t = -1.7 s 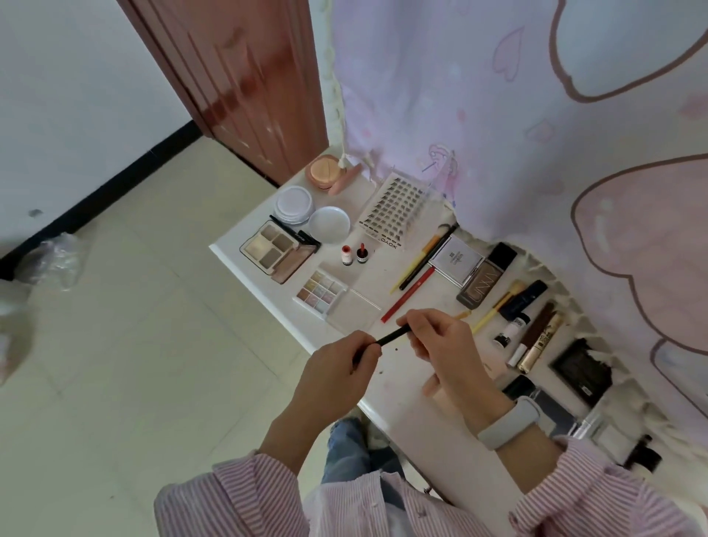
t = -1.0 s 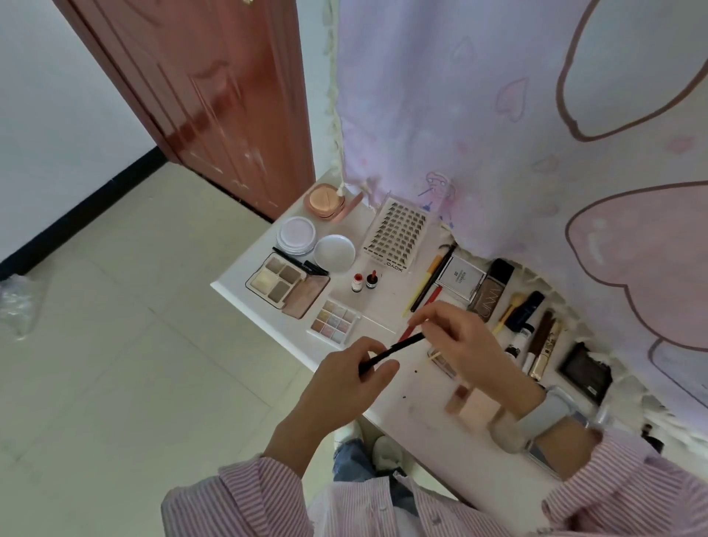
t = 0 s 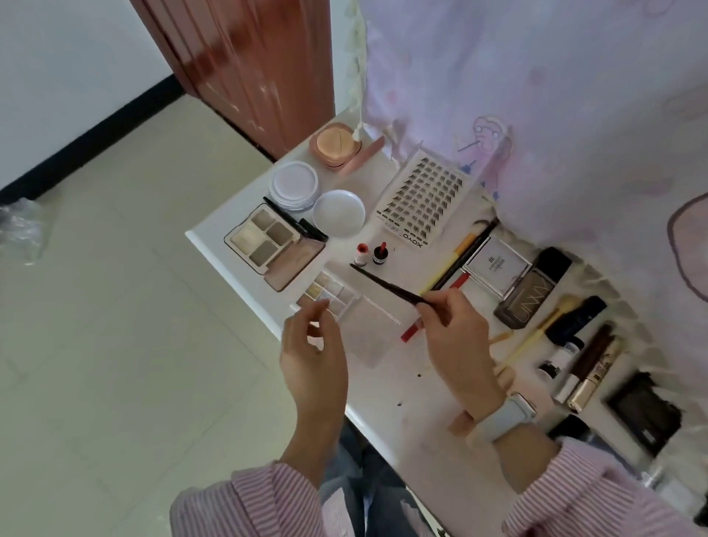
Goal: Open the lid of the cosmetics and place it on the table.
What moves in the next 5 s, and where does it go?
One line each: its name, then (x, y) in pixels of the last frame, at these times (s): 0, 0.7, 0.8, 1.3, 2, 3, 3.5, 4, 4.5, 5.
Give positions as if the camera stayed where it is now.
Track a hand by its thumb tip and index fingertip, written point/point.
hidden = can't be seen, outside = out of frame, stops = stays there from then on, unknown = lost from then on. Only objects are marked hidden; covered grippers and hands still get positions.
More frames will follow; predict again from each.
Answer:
slim black eyeliner pen: (389, 287) (361, 288) stops
black eyeliner cap: (412, 297) (372, 285) (371, 288) (382, 289) stops
yellow angled makeup brush: (456, 256) (456, 256) (456, 256) (458, 251) (482, 279) (410, 271) stops
long black makeup pencil: (466, 254) (466, 254) (466, 254) (466, 254) (466, 254) (466, 254) (466, 254) (477, 260) (546, 282) (483, 348)
left hand: (324, 309)/(329, 297) (318, 335)/(287, 313) (317, 336)/(287, 314) (317, 336)/(286, 314) (320, 336)/(287, 312) (319, 336)/(288, 313) (319, 336)/(288, 312) (321, 335)/(288, 312) (321, 338)/(288, 313) (424, 373)/(416, 341)
right hand: (419, 301)/(417, 297) (393, 294)/(392, 293) (393, 298)/(390, 297) (454, 289)/(434, 282) (472, 277)/(472, 271) (446, 288)/(439, 278) (462, 270)/(451, 272) (477, 294)/(454, 284) (527, 277)/(517, 258) (518, 304)/(494, 313)

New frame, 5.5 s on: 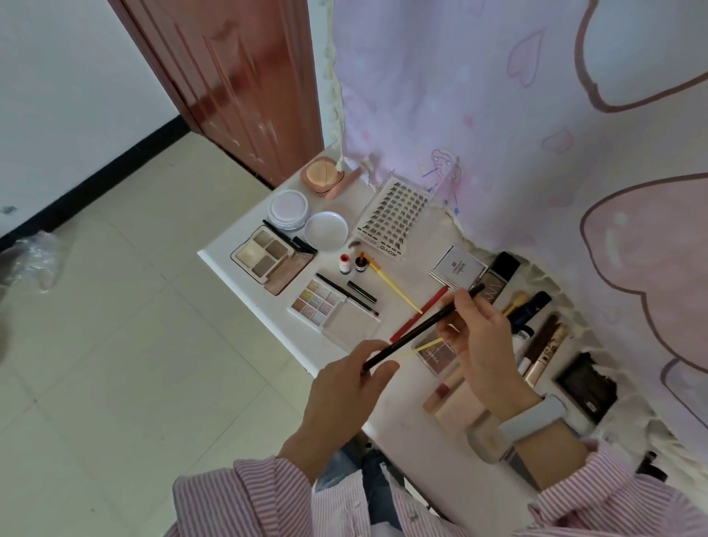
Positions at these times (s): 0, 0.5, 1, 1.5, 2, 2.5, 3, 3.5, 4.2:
long black makeup pencil: (424, 327) (425, 300) (406, 309) (372, 294) (363, 290) stops
small clear pencil cap: hidden hidden hidden (289, 343) (347, 354) (384, 317) stops
red makeup pen: (420, 313) (420, 313) (420, 313) (420, 313) (420, 313) (420, 313) (420, 313) (431, 319) (444, 307)
red pen cap: (441, 292) (441, 292) (441, 292) (441, 292) (441, 292) (441, 292) (441, 292) (452, 301) (472, 288)
left hand: (394, 354)/(390, 339) (322, 360)/(319, 350) (299, 378)/(303, 353) (297, 347)/(287, 334) (357, 352)/(360, 342) (384, 316)/(379, 312) (381, 327)/(382, 306) (356, 351)/(356, 334) (415, 324)/(419, 319)
right hand: (455, 290)/(441, 300) (450, 305)/(443, 300) (432, 325)/(427, 313) (398, 308)/(395, 297) (388, 302)/(386, 293) (419, 354)/(413, 339) (418, 347)/(418, 336) (421, 350)/(415, 340) (459, 295)/(458, 291)

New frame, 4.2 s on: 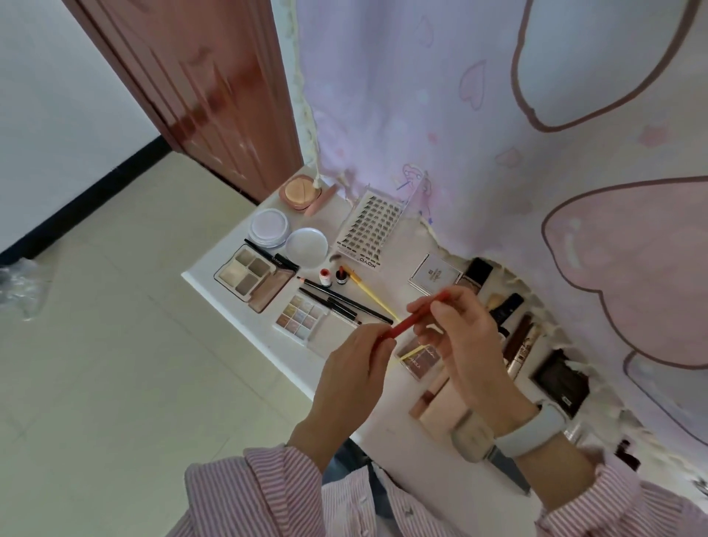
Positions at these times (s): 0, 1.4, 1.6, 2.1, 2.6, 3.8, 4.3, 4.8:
red makeup pen: (415, 317) (399, 356) (393, 355) (379, 364) (359, 371) (297, 356) (302, 354) (307, 343)
red pen cap: (439, 298) (422, 340) (416, 337) (397, 351) (386, 357) (340, 343) (346, 378) (346, 369)
left hand: (391, 334)/(396, 328) (383, 342)/(386, 350) (378, 339)/(382, 350) (384, 349)/(384, 349) (386, 359)/(380, 349) (294, 347)/(292, 350) (298, 348)/(296, 349) (298, 337)/(297, 336)
right hand: (429, 304)/(428, 301) (421, 307)/(408, 308) (413, 309)/(399, 302) (388, 330)/(397, 341) (382, 339)/(391, 345) (349, 343)/(343, 342) (352, 379)/(351, 376) (351, 369)/(354, 368)

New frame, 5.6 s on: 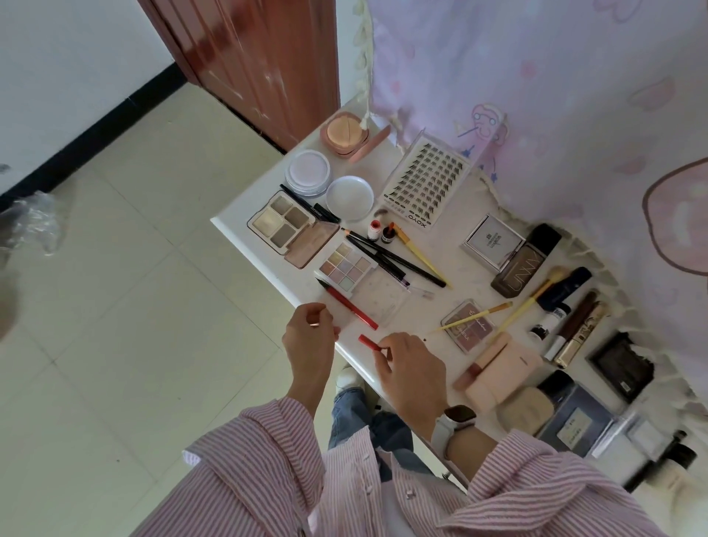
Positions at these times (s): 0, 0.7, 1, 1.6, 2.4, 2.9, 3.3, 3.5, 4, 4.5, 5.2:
red pen cap: (370, 343) (362, 324) stops
thin yellow detail brush: (468, 319) (468, 319) (498, 307) (459, 264) (435, 259) stops
silver square powder compact: (493, 242) (493, 242) (493, 242) (493, 242) (487, 237) (479, 322) (461, 317) (440, 310) (443, 314) (457, 326) (498, 283)
left hand: (321, 311)/(324, 304) (361, 331)/(357, 329) (360, 329)/(356, 327) (363, 342)/(345, 328) (360, 341)/(343, 319) (439, 317)/(426, 291) (442, 309)/(444, 288) (428, 299)/(429, 273) (435, 293)/(440, 294) (454, 305)/(470, 309) (477, 257)/(483, 250)
right hand: (370, 360)/(383, 353) (435, 340)/(430, 321) (452, 344)/(447, 326) (481, 270)/(474, 264) (475, 251)/(488, 208) (488, 311)/(448, 303) (472, 298)/(480, 334) (455, 314)/(456, 324) (444, 326)/(429, 311) (452, 317)/(462, 315) (523, 269)/(535, 288)

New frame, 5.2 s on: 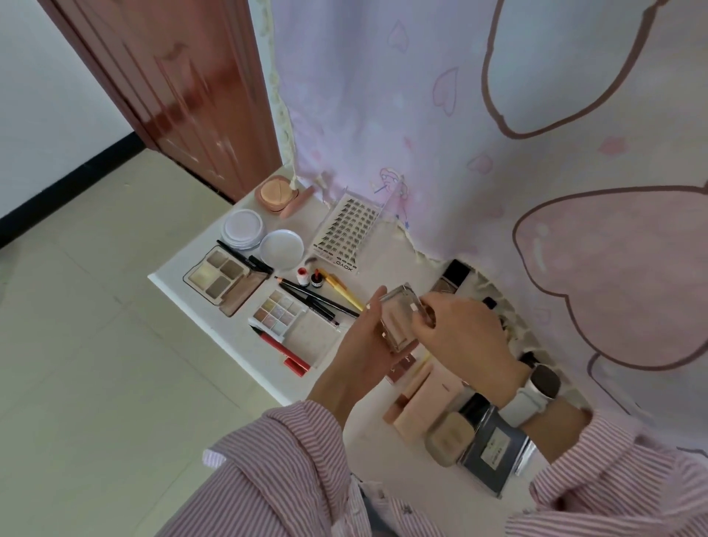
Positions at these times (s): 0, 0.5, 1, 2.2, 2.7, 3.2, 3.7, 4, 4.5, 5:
silver square powder compact: (403, 317) (396, 309) (401, 309) (401, 259) stops
brown glass foundation bottle: (442, 288) (442, 288) (442, 288) (442, 288) (433, 293) (461, 313) (398, 343) (395, 347) (409, 357) (399, 367)
black square foundation cap: (456, 272) (456, 272) (456, 272) hidden (454, 272) (474, 277) (425, 329) (426, 342) (434, 349) (417, 354)
left hand: (383, 295)/(395, 288) (401, 294)/(356, 270) (427, 326)/(411, 284) (404, 331)/(395, 305) (396, 331)/(395, 305) (400, 317)/(408, 303) (414, 355)/(405, 328) (404, 357)/(402, 322) (428, 366)/(418, 343) (429, 365)/(414, 344)
right hand: (416, 302)/(427, 318) (425, 297)/(433, 317) (438, 289)/(444, 302) (430, 259)/(435, 280) (417, 290)/(453, 278) (453, 315)/(480, 289) (435, 318)/(430, 330) (419, 324)/(423, 339) (434, 318)/(438, 345) (414, 321)/(418, 333)

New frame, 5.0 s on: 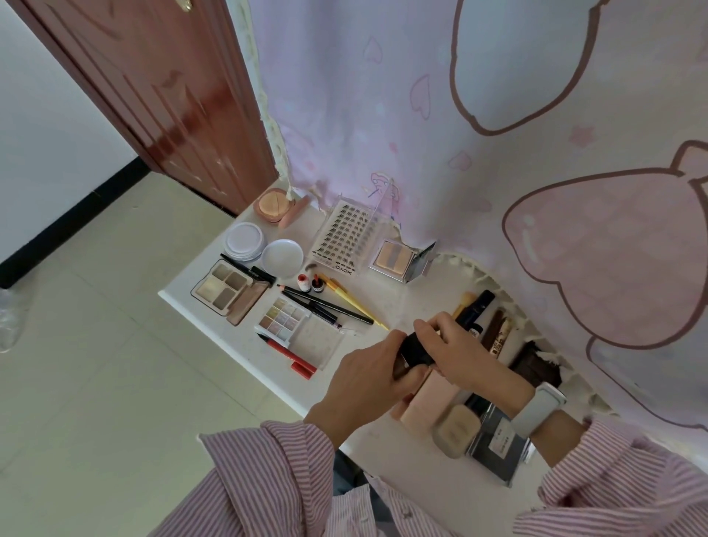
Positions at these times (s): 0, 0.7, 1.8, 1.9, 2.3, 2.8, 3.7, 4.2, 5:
brown glass foundation bottle: (398, 362) (365, 340) (380, 280) (380, 278) (386, 276) stops
black square foundation cap: (416, 349) (459, 304) (413, 299) (410, 297) (406, 291) stops
small clear palette with reddish-brown shades: (401, 354) (401, 354) (401, 354) (401, 354) (401, 354) (391, 353) (367, 381) (358, 385) (405, 323)
left hand: (428, 359)/(413, 340) (388, 351)/(377, 328) (397, 284)/(382, 258) (398, 283)/(382, 255) (386, 293)/(370, 268) (360, 357)/(364, 347) (366, 363)/(382, 368) (350, 360)/(364, 376) (393, 315)/(393, 301)
right hand: (411, 317)/(417, 328) (459, 294)/(452, 288) (413, 305)/(417, 295) (412, 303)/(414, 293) (412, 313)/(416, 299) (380, 365)/(391, 320) (366, 392)/(357, 357) (391, 366)/(382, 357) (442, 329)/(435, 329)

